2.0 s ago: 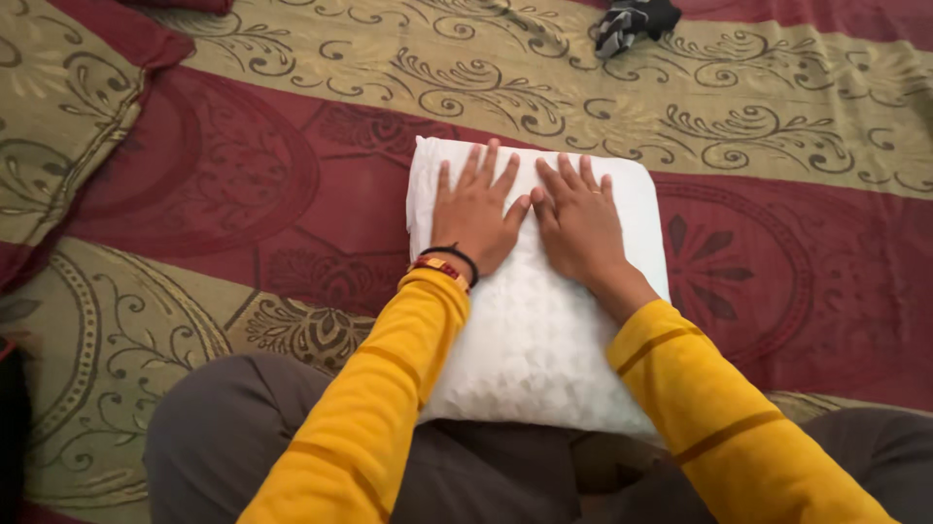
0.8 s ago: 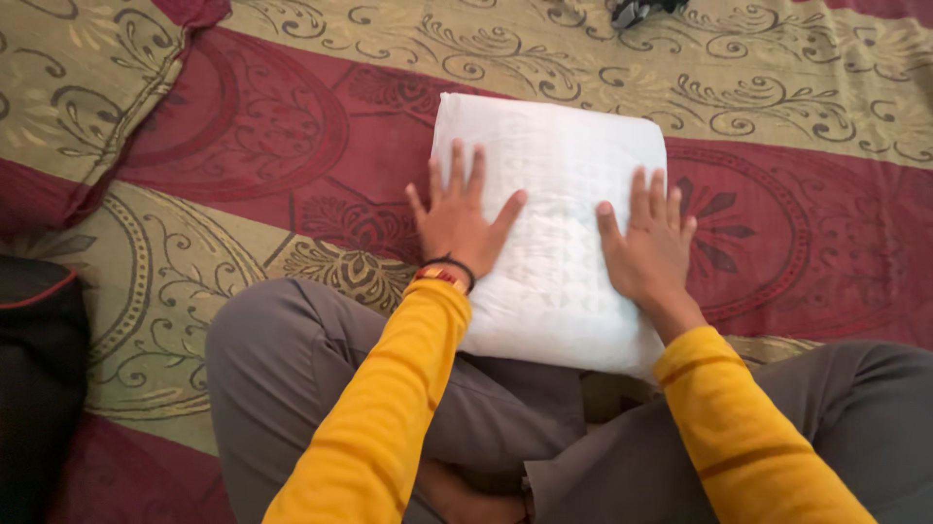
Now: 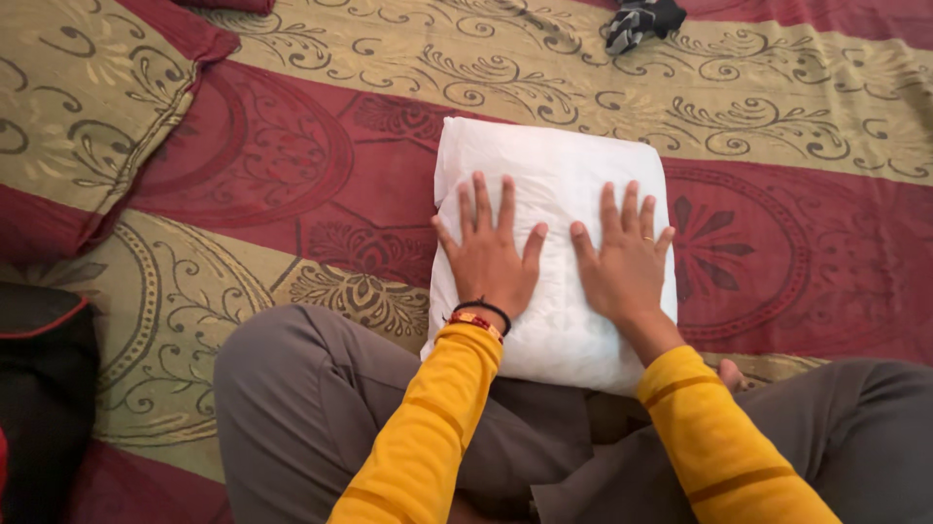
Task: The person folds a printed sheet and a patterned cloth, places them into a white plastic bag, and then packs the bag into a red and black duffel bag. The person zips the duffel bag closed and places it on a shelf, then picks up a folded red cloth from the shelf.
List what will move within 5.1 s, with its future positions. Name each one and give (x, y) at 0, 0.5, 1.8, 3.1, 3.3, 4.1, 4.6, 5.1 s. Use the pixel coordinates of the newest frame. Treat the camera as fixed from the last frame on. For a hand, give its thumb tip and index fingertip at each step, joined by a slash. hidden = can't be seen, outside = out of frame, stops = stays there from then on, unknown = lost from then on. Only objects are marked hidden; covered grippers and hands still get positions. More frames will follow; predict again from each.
white plastic bag of folded cloth: (553, 255) (552, 262) (545, 298) (570, 293) (579, 274) outside outside outside
left hand: (538, 226)/(502, 176) (491, 215)/(417, 196) (459, 228)/(424, 226) (455, 208)/(471, 224) (448, 184)/(482, 194) outside outside outside
right hand: (575, 228)/(611, 187) (619, 235)/(676, 216) (607, 252)/(595, 251) (628, 253)/(602, 259) (651, 237)/(617, 248) outside unknown

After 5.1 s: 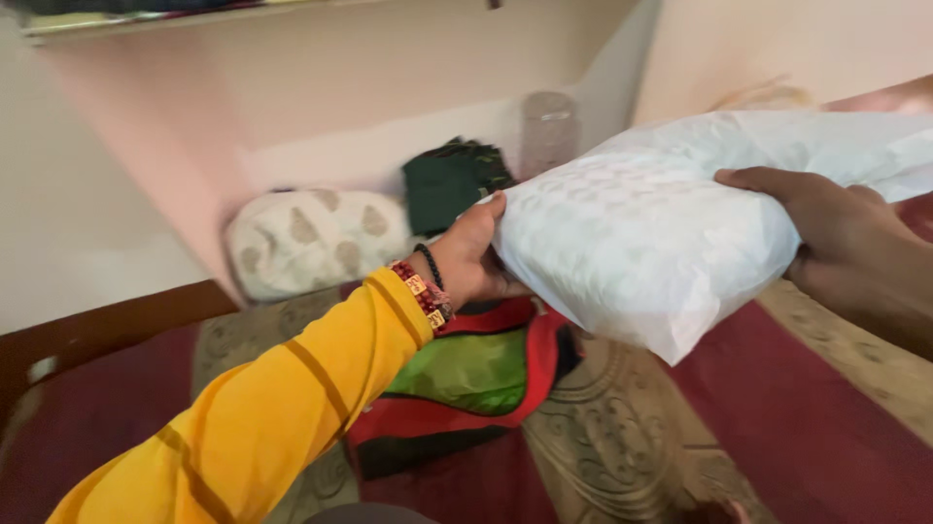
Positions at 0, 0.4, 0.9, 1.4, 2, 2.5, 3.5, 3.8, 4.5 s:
white plastic bag of folded cloth: (678, 215) (549, 218) (488, 229) (493, 302) (466, 324) (444, 329) (451, 293) (472, 304) (413, 287)
red and black duffel bag: (455, 378) (455, 378) (455, 378) (455, 378) (363, 245) (379, 229) (370, 313) (366, 304) (366, 304)
left hand: (506, 193)/(544, 211) (368, 208)/(410, 241) (319, 230)/(355, 268) (338, 309)/(345, 306) (379, 292)/(384, 288) (364, 236)/(357, 236) (327, 285)/(323, 287) (330, 281)/(323, 283) (373, 322)/(352, 332)
right hand: (744, 180)/(753, 210) (593, 186)/(585, 196) (517, 191)/(516, 204) (526, 262)/(518, 267) (499, 270)/(493, 294) (489, 282)/(486, 307) (478, 269)/(507, 282) (505, 275)/(539, 296) (412, 291)/(433, 306)

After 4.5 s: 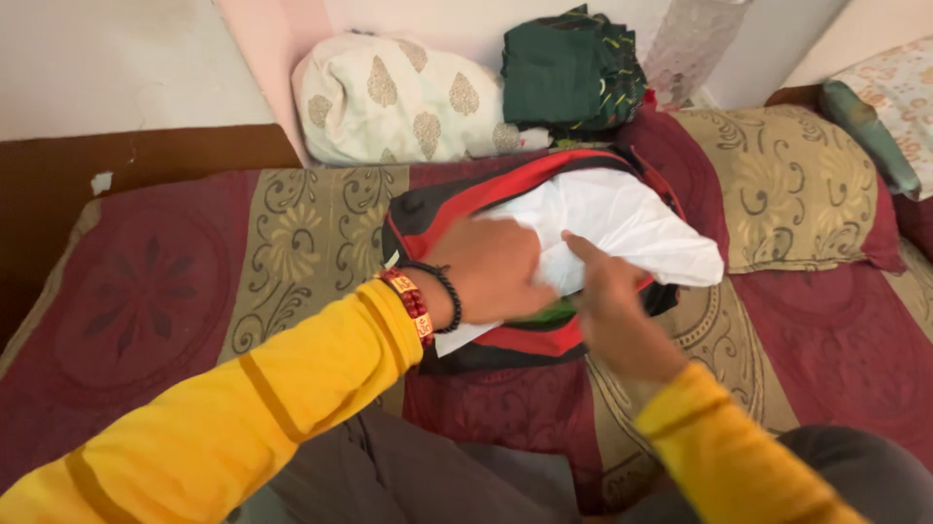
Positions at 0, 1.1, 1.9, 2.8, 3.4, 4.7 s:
white plastic bag of folded cloth: (583, 240) (611, 220) (596, 215) (566, 222) (589, 216) (556, 227)
red and black duffel bag: (528, 265) (574, 244) (577, 236) (548, 239) (562, 236) (570, 250)
left hand: (538, 299)/(499, 300) (488, 312)/(486, 299) (457, 313)/(471, 296) (620, 319)/(601, 305) (652, 321)/(654, 321) (664, 294)/(666, 269)
right hand: (568, 236)/(580, 253) (598, 253)/(504, 232) (513, 294)/(512, 290) (665, 309)/(664, 299) (691, 278)/(678, 263) (735, 270)/(719, 271)

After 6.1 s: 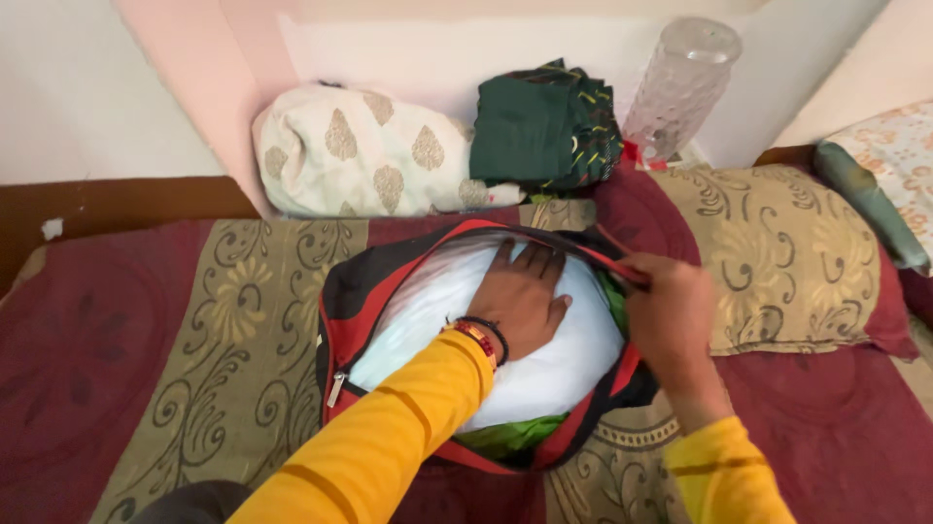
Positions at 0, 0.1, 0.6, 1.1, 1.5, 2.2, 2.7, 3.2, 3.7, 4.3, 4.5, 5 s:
white plastic bag of folded cloth: (488, 332) (507, 348) (516, 339) (528, 327) (530, 341) (524, 344) (510, 324) (517, 311) (495, 331) (449, 320) stops
red and black duffel bag: (488, 342) (494, 355) (503, 339) (501, 341) (499, 359) (511, 339) (503, 331) (520, 316) (508, 331) (488, 332) (495, 330) (498, 323)
left hand: (566, 301)/(559, 255) (556, 297)/(554, 263) (561, 274)/(569, 251) (498, 230)/(501, 227) (515, 262)/(514, 258) (524, 302)/(532, 280) (572, 372)/(528, 264) (522, 357)/(540, 262) (543, 387)/(544, 282) (653, 317)/(637, 286) (659, 302)/(644, 282) (647, 294)/(631, 302)
right hand: (633, 281)/(619, 261) (643, 289)/(636, 271) (615, 288)/(615, 238) (456, 426)/(443, 329) (470, 402)/(445, 334) (508, 410)/(512, 336) (585, 395)/(612, 354) (612, 377)/(606, 367) (594, 377)/(600, 364) (685, 297)/(673, 303) (667, 294)/(660, 315) (669, 295)/(674, 303)

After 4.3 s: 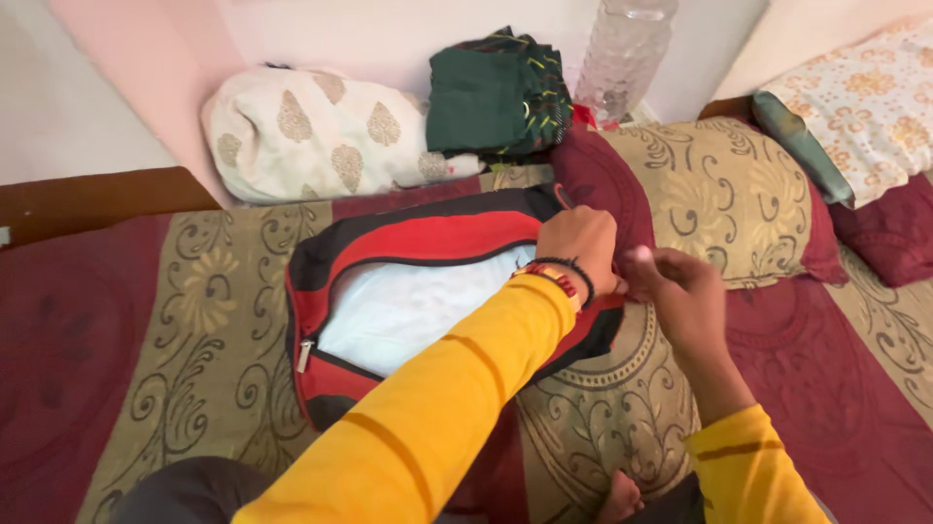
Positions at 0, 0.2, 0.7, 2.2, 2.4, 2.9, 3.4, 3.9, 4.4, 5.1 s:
red and black duffel bag: (455, 306) (463, 304) (465, 297) (468, 303) (464, 293) (462, 290) (458, 318) (458, 321) (467, 308) (485, 323)
left hand: (613, 276)/(596, 247) (618, 261)/(603, 244) (608, 255)/(593, 265) (543, 291)/(532, 308) (555, 293)/(554, 306) (568, 286)/(549, 304) (539, 296)/(530, 312) (551, 297)/(532, 282) (532, 277)/(513, 278) (508, 279)/(498, 299)
right hand: (641, 253)/(631, 260) (625, 252)/(620, 273) (628, 253)/(633, 261) (609, 263)/(629, 239) (581, 263)/(591, 246) (569, 291)/(558, 277) (567, 317)/(561, 278) (565, 306)/(555, 292) (590, 277)/(589, 282) (588, 257)/(588, 255)

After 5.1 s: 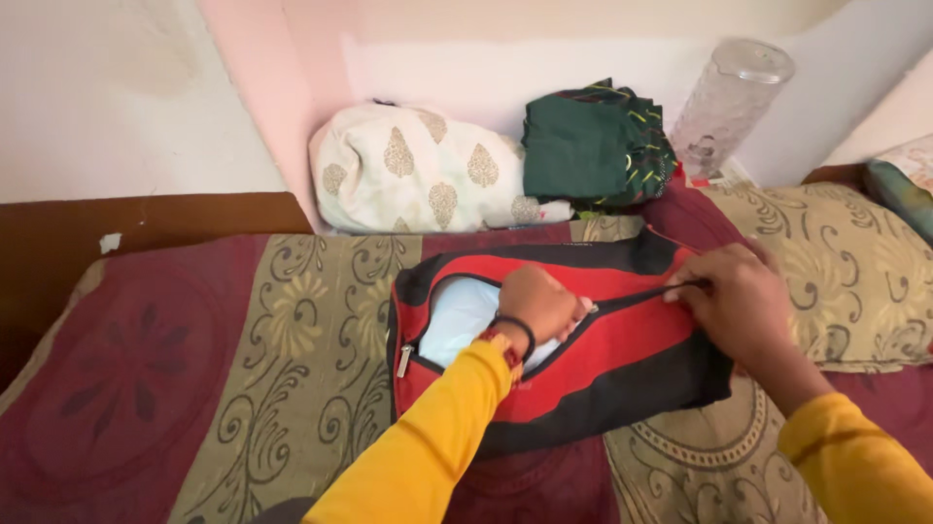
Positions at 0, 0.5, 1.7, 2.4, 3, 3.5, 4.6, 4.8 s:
white plastic bag of folded cloth: (466, 317) (471, 317) (494, 293) (529, 307) (576, 287) (589, 292) (592, 321) (592, 321)
red and black duffel bag: (561, 342) (556, 320) (568, 303) (586, 316) (613, 306) (627, 317) (631, 327) (628, 329)
left hand: (591, 300)/(579, 319) (570, 316)/(583, 316) (570, 316)/(595, 300) (458, 325)/(421, 314) (371, 274)/(366, 304) (472, 299)/(453, 310) (448, 298)/(459, 313) (452, 298)/(462, 319)
right hand: (678, 287)/(678, 285) (594, 319)/(598, 309) (612, 296)/(626, 305) (514, 367)/(463, 325) (504, 340)/(502, 290) (502, 326)/(490, 273) (465, 344)/(478, 321) (471, 335)/(475, 332)

